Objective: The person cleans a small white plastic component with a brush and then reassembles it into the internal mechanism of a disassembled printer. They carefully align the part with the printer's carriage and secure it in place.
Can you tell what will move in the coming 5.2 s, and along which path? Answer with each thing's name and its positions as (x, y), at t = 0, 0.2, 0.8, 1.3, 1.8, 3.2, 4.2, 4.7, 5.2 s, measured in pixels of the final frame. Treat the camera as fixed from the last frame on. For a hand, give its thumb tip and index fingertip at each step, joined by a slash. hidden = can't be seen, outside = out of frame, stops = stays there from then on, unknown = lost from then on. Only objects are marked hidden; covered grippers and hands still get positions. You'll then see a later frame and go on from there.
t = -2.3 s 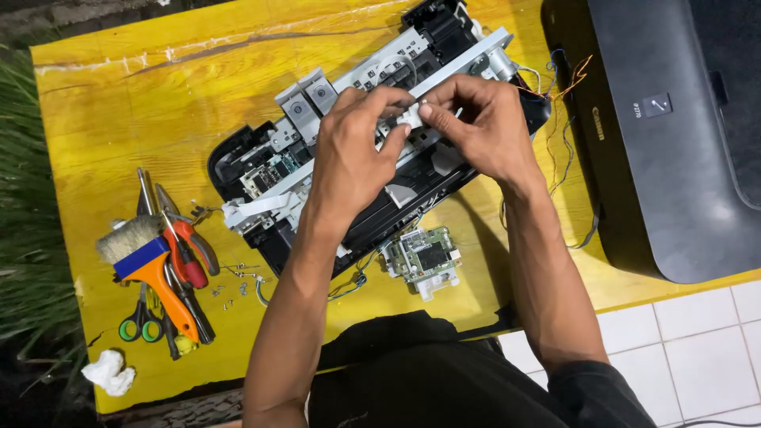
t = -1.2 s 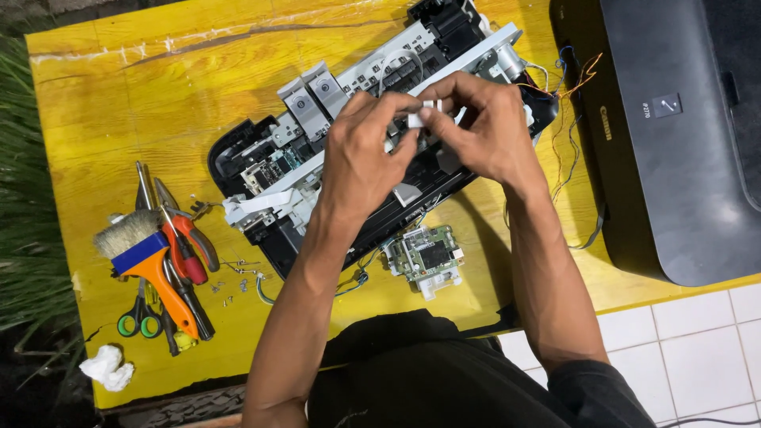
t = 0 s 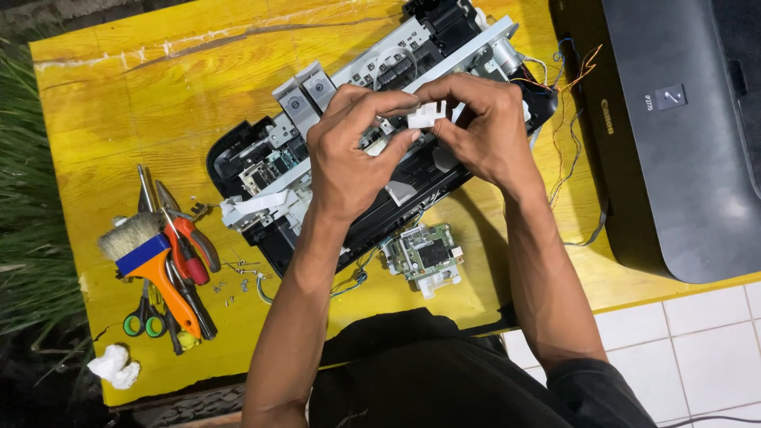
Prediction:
small white plastic component: (426, 115) (425, 111) (425, 112) (424, 155) (421, 294) (373, 278) (380, 319) (386, 288) (361, 258)
left hand: (418, 130)/(406, 96) (416, 128)/(405, 97) (416, 128)/(406, 97) (409, 163)/(414, 152) (400, 306)/(392, 308) (371, 289)/(361, 272) (344, 341)/(336, 286) (364, 294)/(360, 288) (341, 263)/(346, 254)
right hand: (418, 117)/(416, 100) (407, 119)/(415, 104) (407, 121)/(414, 104) (414, 144)/(414, 129) (416, 280)/(420, 257) (379, 286)/(385, 280) (393, 326)/(399, 309) (380, 301)/(391, 270) (390, 254)/(375, 229)

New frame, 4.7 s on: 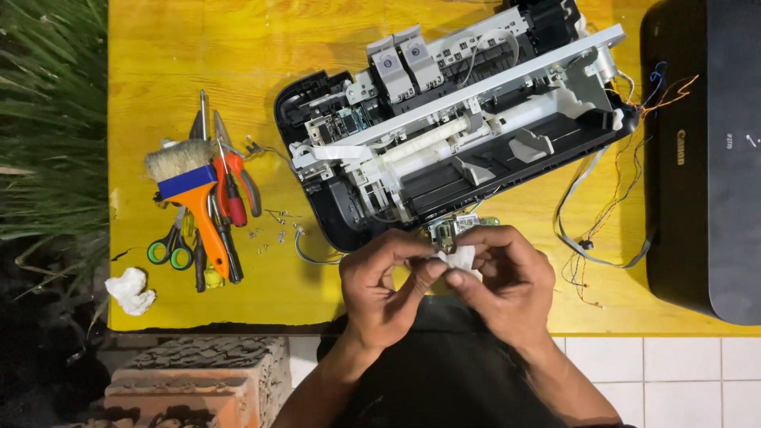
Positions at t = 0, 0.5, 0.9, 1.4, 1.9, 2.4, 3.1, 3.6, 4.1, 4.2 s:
small white plastic component: (459, 260) (432, 227) (317, 233) (170, 260) (156, 276) (257, 163) (400, 148) (438, 151) (406, 139) (398, 137)
orange-handled paintbrush: (193, 196) (193, 196) (193, 196) (188, 196) (173, 202) (328, 182) (537, 126) (494, 132) (479, 132) (475, 133)
open printer chassis with internal mechanism: (455, 120) (455, 120) (455, 120) (455, 120) (455, 120) (455, 120) (455, 120) (451, 113) (451, 99) (449, 99)
left hand: (441, 261)/(434, 255) (410, 229)/(415, 221) (295, 229)/(302, 219) (166, 273)/(149, 254) (155, 284)/(147, 274) (255, 176)/(250, 154) (406, 164)/(403, 130) (442, 162)/(431, 132) (412, 147)/(403, 121) (405, 141)/(395, 114)
right hand: (448, 273)/(462, 245) (466, 229)/(454, 202) (302, 267)/(299, 249) (195, 226)/(183, 235) (195, 243)/(170, 241) (294, 210)/(330, 176) (510, 130)/(544, 85) (484, 133)/(497, 100) (466, 132)/(484, 100) (463, 131)/(479, 100)

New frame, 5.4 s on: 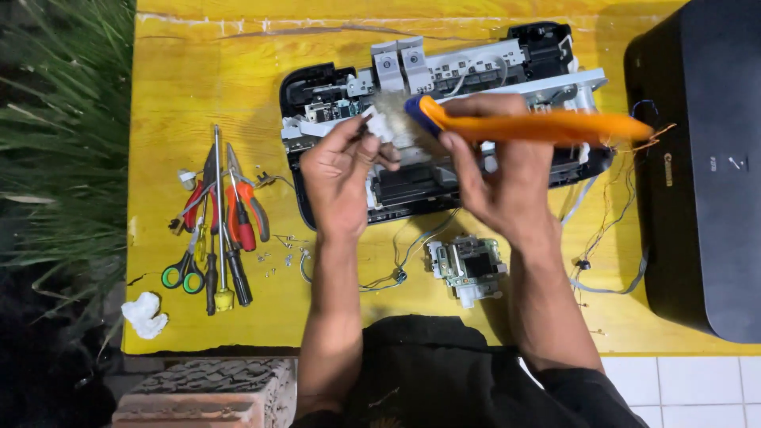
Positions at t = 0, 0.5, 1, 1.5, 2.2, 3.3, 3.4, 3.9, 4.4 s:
small white plastic component: (378, 124) (429, 113) (443, 129) (448, 130) (444, 119) (453, 137) (453, 139) (451, 141) (444, 129)
orange-handled paintbrush: (476, 125) (536, 122) (518, 126) (567, 122) (530, 134) (501, 175) (534, 151) (555, 149) (600, 153)
left hand: (380, 139)/(378, 124) (435, 128)/(425, 107) (432, 139)/(430, 131) (442, 131)/(433, 135) (436, 135)/(430, 114) (454, 156)/(443, 123) (456, 156)/(451, 126) (451, 158)/(440, 110) (445, 149)/(439, 113)
right hand: (446, 132)/(460, 109) (509, 123)/(526, 111) (521, 127)/(512, 125) (548, 121)/(555, 103) (539, 132)/(528, 136) (513, 162)/(490, 167) (540, 159)/(523, 135) (560, 141)/(537, 131) (578, 155)/(592, 124)

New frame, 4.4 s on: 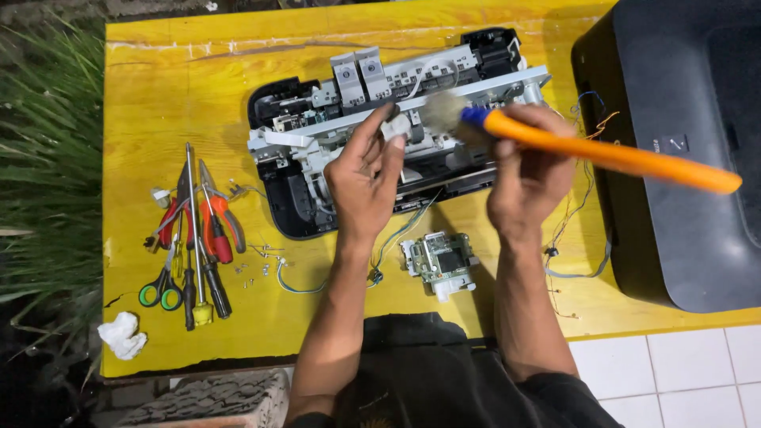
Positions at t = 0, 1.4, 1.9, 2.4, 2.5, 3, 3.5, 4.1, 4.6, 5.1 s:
small white plastic component: (396, 127) (378, 129) (393, 149) (323, 205) (307, 227) (246, 306) (255, 303) (248, 299) stops
orange-handled paintbrush: (529, 136) (478, 141) (496, 143) (398, 186) (367, 209) (325, 235) (283, 253) (288, 249) (294, 256) (381, 238)
left hand: (399, 145)/(390, 112) (379, 144)/(374, 114) (395, 154)/(372, 138) (331, 210)/(287, 202) (317, 217)/(296, 212) (251, 307)/(223, 309) (260, 304)/(238, 300) (255, 304)/(226, 294) (256, 284)/(217, 271) (329, 201)/(333, 185)
right hand: (510, 139)/(520, 110) (457, 145)/(460, 127) (470, 142)/(478, 118) (378, 207)/(397, 170) (353, 226)/(364, 193) (309, 251)/(315, 229) (274, 268)/(262, 253) (278, 262)/(271, 253) (283, 265)/(277, 253) (364, 240)/(358, 223)

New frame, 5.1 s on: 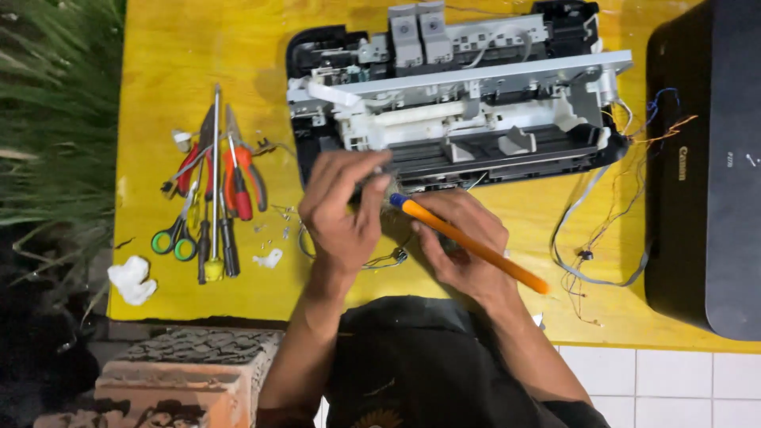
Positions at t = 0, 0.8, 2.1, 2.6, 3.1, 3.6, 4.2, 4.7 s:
orange-handled paintbrush: (434, 221) (414, 213) (393, 239) (377, 233) (202, 201) (212, 184) stops
left hand: (387, 174)/(393, 156) (399, 136)/(398, 142) (373, 242)/(358, 219) (326, 263)/(311, 245) (200, 244)/(180, 231) (209, 222)/(193, 218) (349, 156)/(346, 140) (394, 140)/(395, 149)
right hand: (414, 221)/(412, 201) (410, 230)/(413, 221) (385, 254)/(395, 228) (393, 221)/(409, 197) (402, 197)/(412, 169) (431, 198)/(432, 180) (537, 128)/(532, 124) (466, 156)/(480, 139)

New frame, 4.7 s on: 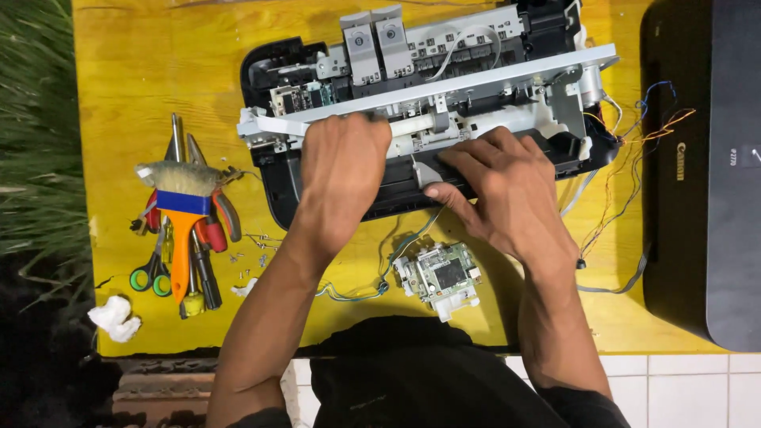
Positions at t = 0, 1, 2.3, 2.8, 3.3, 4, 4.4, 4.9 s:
left hand: (361, 156)/(362, 166) (326, 135)/(345, 128) (304, 185)/(302, 165) stops
right hand: (426, 183)/(444, 159) (447, 160)/(452, 140) (387, 137)/(397, 150) (389, 144)/(404, 159) (384, 143)/(398, 153) (385, 136)/(392, 143) (386, 137)/(391, 143) (389, 144)/(393, 149)

